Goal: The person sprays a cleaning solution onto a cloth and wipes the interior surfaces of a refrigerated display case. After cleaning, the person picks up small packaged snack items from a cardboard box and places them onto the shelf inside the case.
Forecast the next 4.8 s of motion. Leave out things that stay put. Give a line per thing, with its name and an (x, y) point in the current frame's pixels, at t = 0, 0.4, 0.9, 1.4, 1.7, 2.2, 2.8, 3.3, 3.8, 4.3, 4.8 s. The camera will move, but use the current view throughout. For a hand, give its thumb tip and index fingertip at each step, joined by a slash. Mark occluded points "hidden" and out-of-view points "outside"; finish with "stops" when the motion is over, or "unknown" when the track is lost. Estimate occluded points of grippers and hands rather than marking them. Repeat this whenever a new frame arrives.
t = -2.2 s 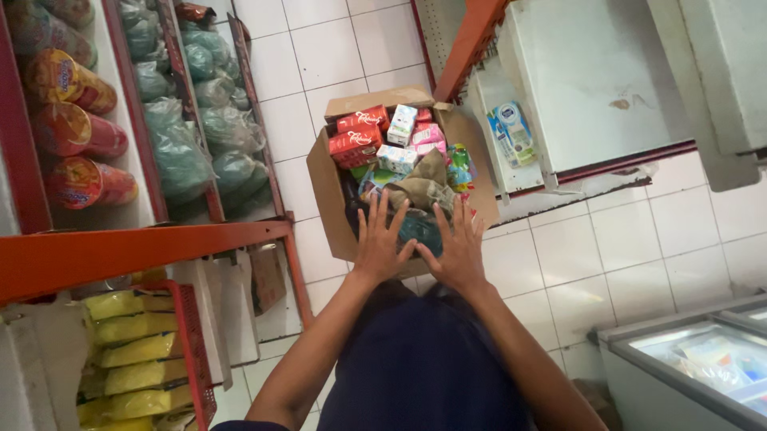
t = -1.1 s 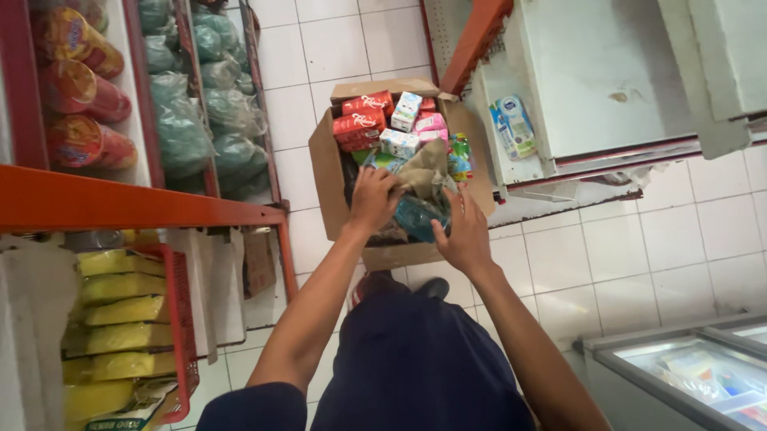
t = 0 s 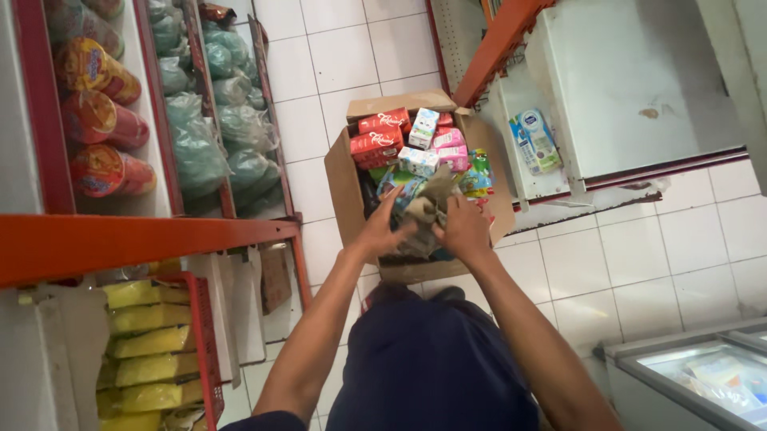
blue spray bottle: (418, 224) (402, 228) (377, 252) (367, 264) (404, 264) (515, 297) (653, 326) (762, 314) outside outside outside
olive-brown cleaning cloth: (433, 196) (438, 184) (414, 210) (417, 158) (470, 203) (594, 266) (682, 304) outside outside outside outside
grey-green plaid rag: (417, 236) (422, 141) stops
left hand: (414, 226)/(401, 187) (388, 215)/(385, 204) (363, 214)/(360, 202) (343, 217)/(345, 186) (411, 213)/(423, 187) (510, 240)/(519, 231) (611, 264)/(601, 257) (652, 272)/(659, 240) outside/(746, 61) outside outside
right hand: (433, 226)/(450, 202) (441, 211)/(452, 193) (422, 200)/(432, 186) (429, 168)/(436, 154) (501, 185)/(503, 174) (605, 254)/(616, 248) (651, 293)/(653, 304) (677, 243)/(714, 246) outside outside outside

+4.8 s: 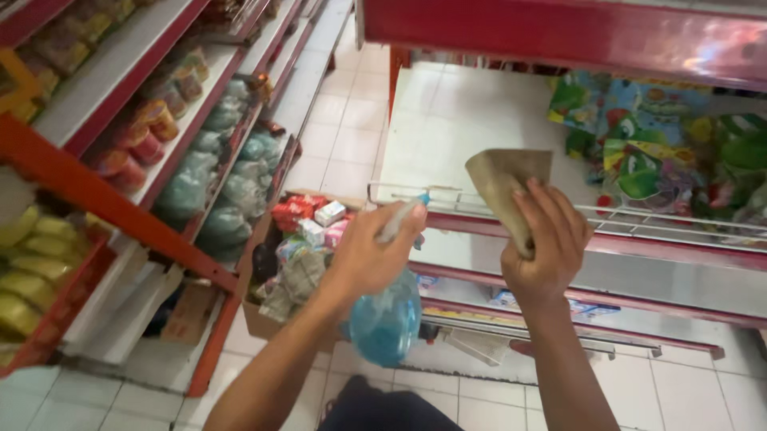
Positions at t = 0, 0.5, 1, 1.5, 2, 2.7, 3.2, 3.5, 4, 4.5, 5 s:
blue spray bottle: (386, 299) (404, 292) (404, 288) (403, 292) (404, 292) (425, 262) (432, 257) (424, 254) (449, 259) (438, 251) (442, 258)
olive-brown cleaning cloth: (508, 189) (512, 188) (513, 187) (503, 176) (504, 182) (514, 157) (439, 163) (435, 164) (420, 163) (411, 161) (391, 158)
left hand: (422, 209)/(415, 234) (427, 196)/(413, 225) (431, 189)/(416, 225) (435, 190)/(416, 224) (438, 190)/(418, 225) (438, 262)/(444, 220) (441, 252)/(452, 224) (434, 254)/(443, 218) (459, 263)/(464, 227) (445, 254)/(458, 219) (451, 265)/(460, 228)
right hand: (529, 220)/(518, 191) (527, 221)/(522, 196) (522, 217)/(517, 199) (531, 191)/(516, 169) (531, 193)/(517, 170) (538, 161)/(525, 132) (478, 188)/(431, 185) (478, 193)/(429, 185) (474, 172)/(428, 165) (474, 180)/(433, 189) (445, 177)/(405, 171)

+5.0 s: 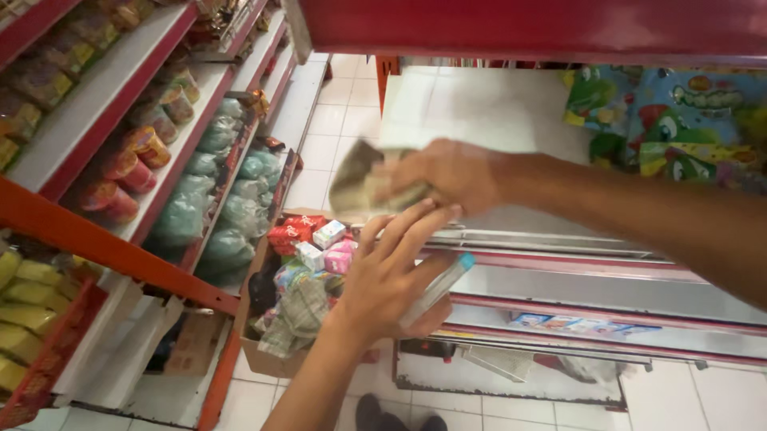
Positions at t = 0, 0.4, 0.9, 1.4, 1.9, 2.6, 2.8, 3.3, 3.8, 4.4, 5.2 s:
blue spray bottle: (434, 295) (440, 297) (451, 302) (458, 298) (455, 301) (457, 302) (457, 301) (461, 302) (456, 305) (450, 303) (460, 311)
olive-brown cleaning cloth: (372, 182) (443, 123) (429, 176) (417, 127) (506, 154) (443, 183) (556, 163) (416, 179) (514, 206) (428, 197) (480, 189)
left hand: (445, 300)/(450, 260) (448, 300)/(455, 264) (459, 298)/(464, 265) (468, 299)/(477, 266) (464, 300)/(471, 266) (466, 297)/(471, 265) (470, 299)/(476, 262) (474, 301)/(475, 265) (472, 306)/(470, 268) (462, 301)/(466, 268) (473, 311)/(478, 276)
right hand: (432, 196)/(389, 195) (495, 146)/(440, 132) (496, 186)/(427, 195) (421, 159)/(419, 164) (549, 187)/(510, 174) (517, 193)/(463, 198) (614, 195)/(561, 193) (479, 207)/(427, 204) (583, 224)/(518, 225) (507, 206)/(452, 211) (503, 213)/(471, 201)

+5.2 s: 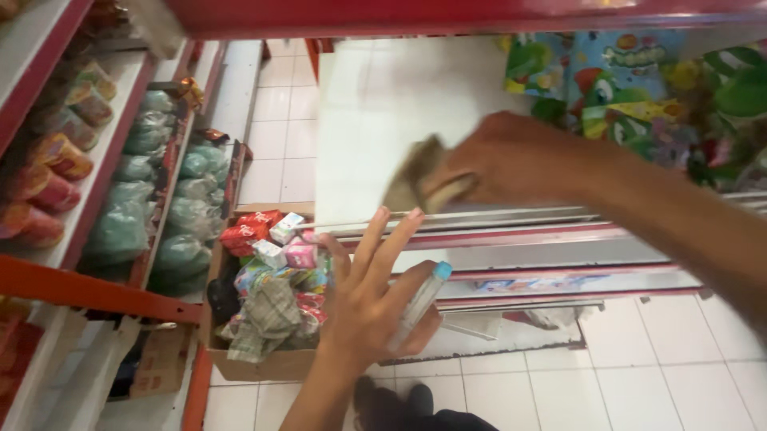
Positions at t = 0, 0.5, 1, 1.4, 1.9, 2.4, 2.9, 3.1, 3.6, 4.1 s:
blue spray bottle: (417, 309) (434, 305) (422, 336) (336, 353) (305, 359) (327, 355) (397, 321) (440, 317) (539, 304) (521, 332)
olive-brown cleaning cloth: (422, 180) (410, 190) (432, 180) (330, 203) (490, 222) (504, 226) (561, 216) (644, 230) (677, 216) (548, 222)
left hand: (431, 306)/(431, 271) (449, 303)/(447, 270) (432, 330)/(438, 297) (334, 340)/(333, 308) (317, 335)/(318, 307) (342, 345)/(343, 315) (405, 312)/(407, 294) (453, 311)/(459, 289) (541, 288)/(544, 269) (511, 318)/(501, 293)
right hand: (448, 202)/(414, 193) (491, 196)/(444, 210) (449, 217)/(434, 198) (373, 248)/(321, 219) (467, 254)/(453, 230) (459, 252)/(465, 227) (500, 250)/(510, 221) (564, 248)/(615, 229) (597, 247)/(637, 220) (532, 271)/(542, 231)

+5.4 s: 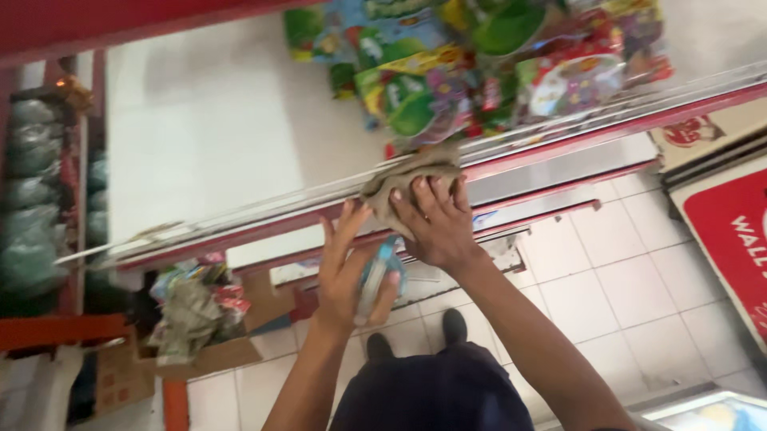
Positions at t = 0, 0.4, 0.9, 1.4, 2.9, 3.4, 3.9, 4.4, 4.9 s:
blue spray bottle: (381, 278) (454, 250) (519, 209) (546, 188) (677, 163) (681, 181) (674, 215) outside outside
olive-brown cleaning cloth: (407, 186) (627, 111) (679, 79) outside outside (684, 95) (622, 126) outside outside
left hand: (392, 267)/(386, 240) (466, 241)/(462, 221) (532, 201)/(531, 182) (554, 178)/(553, 157) (688, 155)/(691, 133) (676, 167)/(663, 148) (653, 198)/(638, 179) outside outside
right hand: (399, 221)/(393, 188) (561, 153)/(611, 123) (621, 115)/(668, 81) (695, 93)/(755, 58) (726, 91)/outside (650, 143)/(669, 102) (651, 153)/(624, 136) outside outside

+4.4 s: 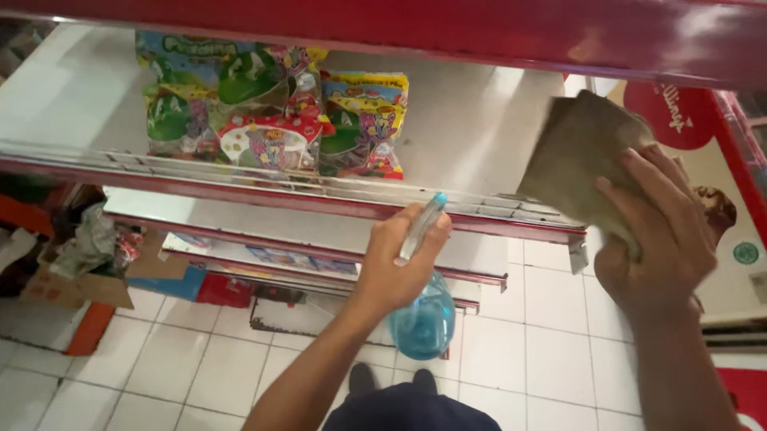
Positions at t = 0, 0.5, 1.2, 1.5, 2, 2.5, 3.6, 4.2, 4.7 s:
blue spray bottle: (421, 305) (450, 309) (514, 239) (526, 214) (540, 207) (539, 198) (555, 205) (548, 207) (570, 216)
olive-brown cleaning cloth: (580, 162) (597, 169) (524, 120) (513, 115) (498, 107) (498, 86) (577, 108) (626, 144) (523, 122)
left hand: (446, 220)/(436, 235) (495, 204)/(470, 224) (540, 234)/(527, 206) (558, 200)/(550, 172) (558, 201)/(563, 169) (558, 192)/(563, 162) (568, 204)/(576, 170) (562, 205)/(570, 174) (581, 220)/(590, 181)
right hand: (625, 214)/(598, 188) (640, 186)/(618, 154) (563, 142)/(525, 135) (568, 153)/(518, 151) (542, 139)/(510, 134) (530, 116)/(500, 121) (644, 112)/(601, 126) (687, 176)/(638, 182) (563, 156)/(529, 159)

